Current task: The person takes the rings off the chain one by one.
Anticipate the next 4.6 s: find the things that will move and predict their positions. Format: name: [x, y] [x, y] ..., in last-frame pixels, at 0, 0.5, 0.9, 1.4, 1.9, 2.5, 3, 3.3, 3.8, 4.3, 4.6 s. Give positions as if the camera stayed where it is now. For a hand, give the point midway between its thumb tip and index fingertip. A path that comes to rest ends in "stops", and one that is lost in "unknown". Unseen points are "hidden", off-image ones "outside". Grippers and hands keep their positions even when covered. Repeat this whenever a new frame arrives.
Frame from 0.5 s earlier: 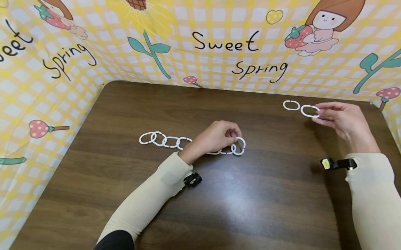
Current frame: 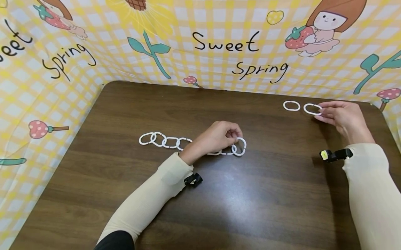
right hand: [309, 108] [309, 109] [308, 108] [309, 109] [311, 109] [298, 113] [286, 120] [279, 124] [271, 129] [267, 133] [264, 135]

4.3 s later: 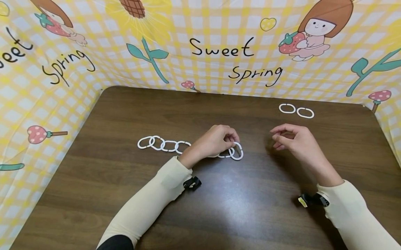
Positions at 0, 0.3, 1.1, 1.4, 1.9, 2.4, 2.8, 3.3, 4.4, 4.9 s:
left hand: [228, 143] [228, 144] [227, 143] [227, 143] [226, 142] [227, 142] [227, 142] [227, 142] [216, 146] [217, 147]
right hand: [264, 135] [261, 137] [251, 146] [247, 149] [239, 151] stops

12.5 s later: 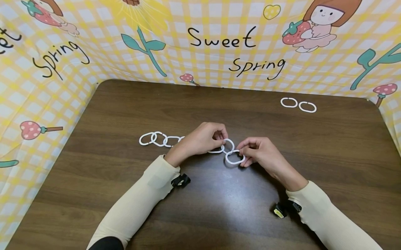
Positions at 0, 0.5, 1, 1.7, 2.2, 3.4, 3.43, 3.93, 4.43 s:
white plastic ring: [235, 157] [241, 156] [251, 150] [282, 130] [304, 121] [324, 115] stops
right hand: [231, 151] [237, 149] [248, 144] [280, 126] [303, 117] [323, 112] stops

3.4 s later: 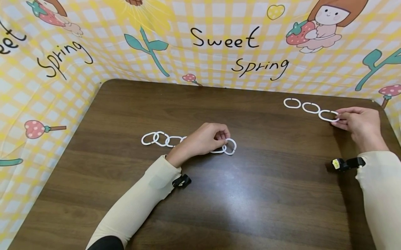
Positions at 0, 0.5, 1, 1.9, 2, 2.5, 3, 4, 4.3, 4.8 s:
right hand: [328, 113] [329, 114] [328, 114] [328, 111] [326, 110] [308, 108] [286, 113] [267, 124] [262, 128] [256, 132]

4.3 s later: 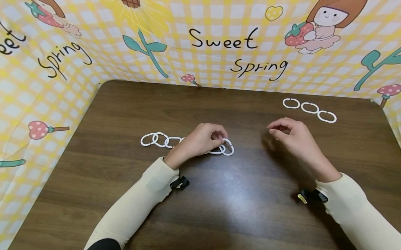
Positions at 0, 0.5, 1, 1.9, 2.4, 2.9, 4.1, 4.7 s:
right hand: [261, 129] [255, 133] [242, 141] [229, 144] [228, 143] [230, 144] [234, 143] [234, 142]

